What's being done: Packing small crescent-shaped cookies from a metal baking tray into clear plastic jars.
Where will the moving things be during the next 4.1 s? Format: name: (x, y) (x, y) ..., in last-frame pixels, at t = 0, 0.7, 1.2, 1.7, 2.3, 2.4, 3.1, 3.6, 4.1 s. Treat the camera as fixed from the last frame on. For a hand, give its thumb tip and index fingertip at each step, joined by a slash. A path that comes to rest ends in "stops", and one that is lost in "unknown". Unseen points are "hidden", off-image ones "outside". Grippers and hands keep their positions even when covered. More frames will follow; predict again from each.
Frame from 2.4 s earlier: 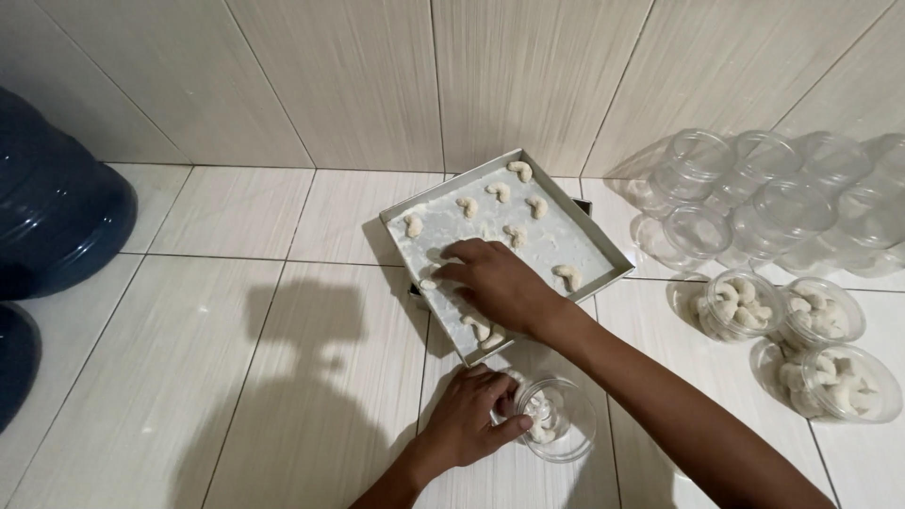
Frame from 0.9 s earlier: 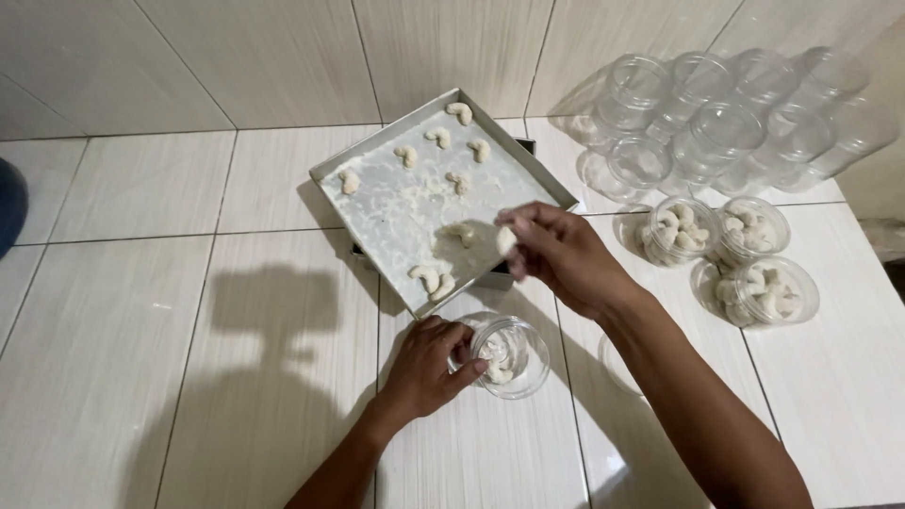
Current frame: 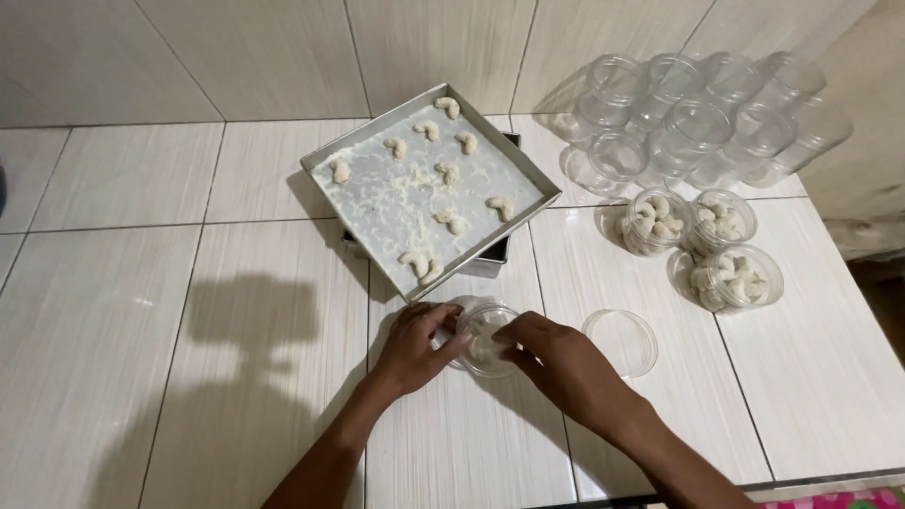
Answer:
clear plastic jar: (489, 341) (485, 329) (486, 328) (484, 325) stops
left hand: (471, 336)/(465, 316) (473, 342)/(459, 324) (477, 364)/(460, 321) (482, 360)/(453, 341) (487, 364)/(446, 343) (488, 360)/(448, 339) (488, 362)/(448, 345) (485, 360)/(448, 340) (487, 364)/(452, 334)
right hand: (506, 356)/(495, 341) (499, 351)/(499, 329) (499, 340)/(485, 320) (487, 327)/(477, 312) (493, 321)/(484, 309) (494, 330)/(485, 319) (491, 345)/(487, 328) (492, 339)/(482, 316) (517, 349)/(508, 352)

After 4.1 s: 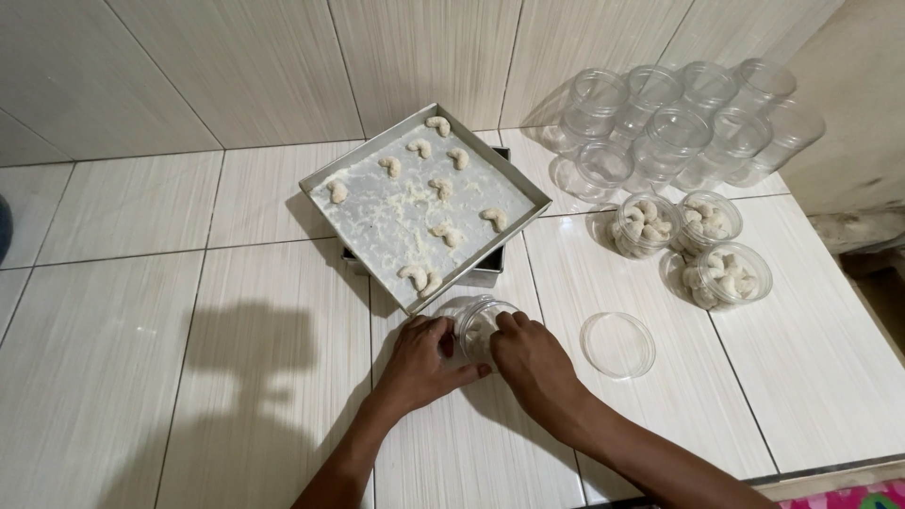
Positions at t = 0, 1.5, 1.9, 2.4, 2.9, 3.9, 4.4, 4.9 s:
right hand: (517, 358)/(509, 361) (526, 334)/(514, 324) (520, 333)/(508, 320) (539, 277)/(535, 253) (520, 270)/(515, 256) (529, 276)/(520, 265) (470, 157)/(472, 159) (455, 166)/(464, 163)

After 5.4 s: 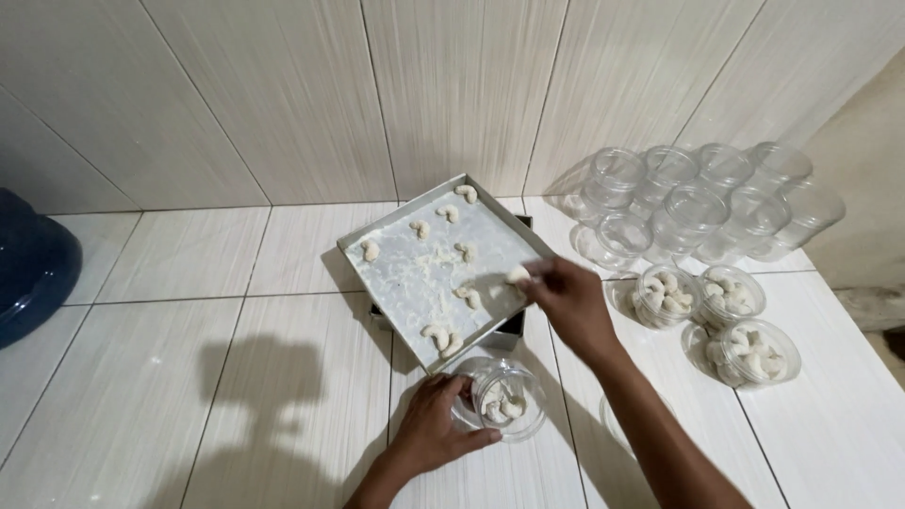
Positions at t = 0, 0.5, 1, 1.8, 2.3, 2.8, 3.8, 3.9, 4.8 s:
crescent cookie: (518, 276) (536, 341) (518, 337) (520, 392) hidden hidden hidden hidden hidden
left hand: (497, 437)/(472, 395) (500, 441)/(480, 355) (476, 401)/(480, 363) (491, 423)/(486, 397) stops
right hand: (518, 282)/(521, 271) (536, 349)/(536, 339) (519, 346)/(519, 335) (526, 402)/(530, 386) (518, 401)/(512, 405) (526, 399)/(507, 388) (518, 405)/(504, 397) (526, 411)/(514, 417) (523, 432)/(488, 408)

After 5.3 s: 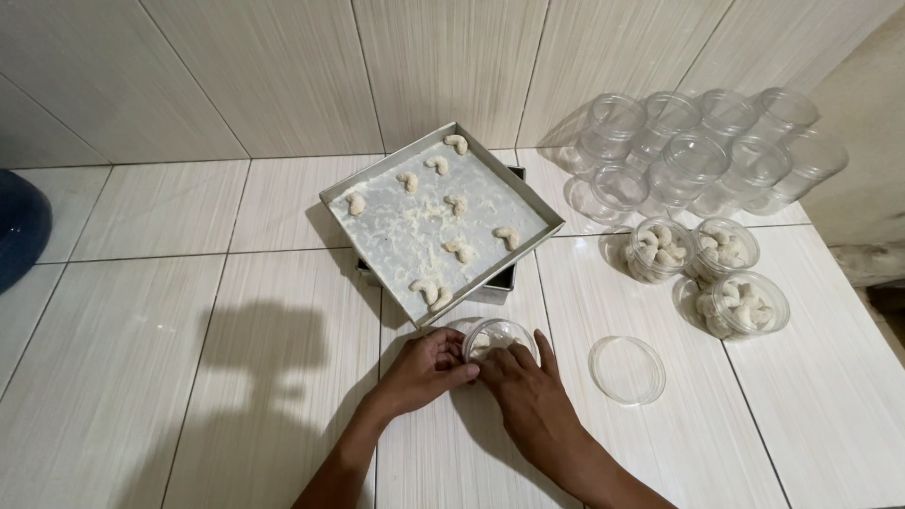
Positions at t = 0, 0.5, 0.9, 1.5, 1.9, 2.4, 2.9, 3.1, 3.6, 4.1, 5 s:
left hand: (478, 369)/(475, 348) (479, 367)/(475, 347) (476, 368)/(475, 346) (472, 372)/(473, 331) (474, 375)/(470, 336) (466, 355)/(470, 341) (471, 364)/(474, 333) stops
right hand: (515, 387)/(475, 370) (532, 378)/(488, 344) (517, 370)/(487, 335) (538, 334)/(550, 296) (521, 342)/(537, 301) (522, 337)/(540, 300) (519, 336)/(540, 297) (524, 336)/(539, 303) (524, 338)/(541, 299) (525, 337)/(541, 301) (547, 321)/(559, 287)

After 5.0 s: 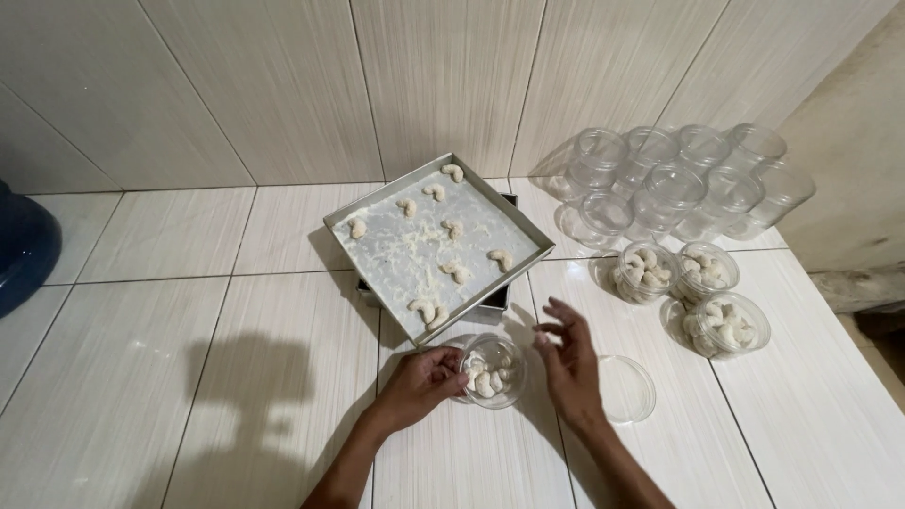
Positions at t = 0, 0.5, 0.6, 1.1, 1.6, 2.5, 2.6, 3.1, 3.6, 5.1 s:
crescent cookie: (501, 257) (502, 259) (502, 259) (500, 233) (501, 220) (501, 249) (503, 249) (498, 355) hidden hidden
right hand: (538, 336)/(548, 305) (502, 256)/(505, 242) (503, 260)/(504, 245) (507, 230)/(491, 223) (508, 225)/(502, 215) (506, 257)/(502, 236) (508, 257)/(504, 237) (497, 376)/(497, 355) (472, 362)/(473, 365) (476, 365)/(472, 367)

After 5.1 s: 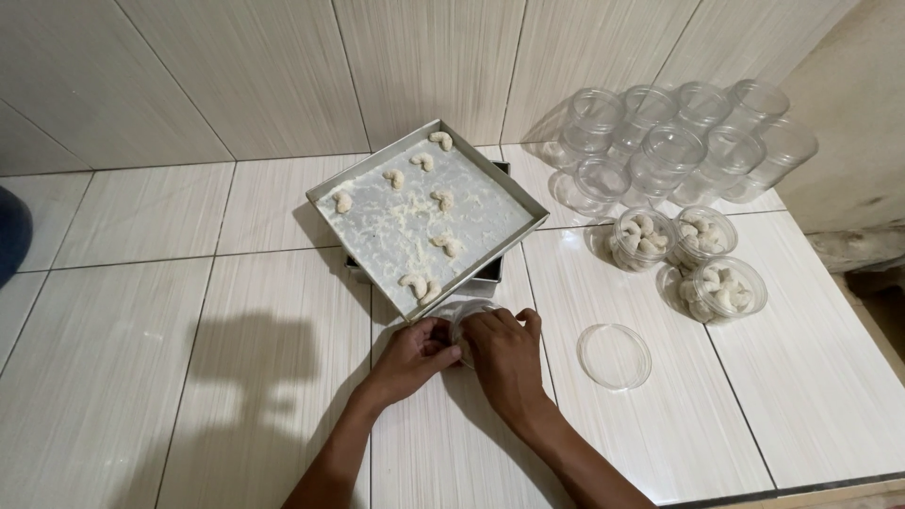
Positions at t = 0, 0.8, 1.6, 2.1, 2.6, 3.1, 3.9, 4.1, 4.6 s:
right hand: (472, 341)/(468, 343) (489, 333)/(473, 327) (491, 363)/(490, 309) (498, 366)/(480, 313) (483, 333)/(477, 340) (476, 332)/(471, 338) (498, 347)/(489, 333) (504, 355)/(490, 336) (493, 352)/(473, 323)

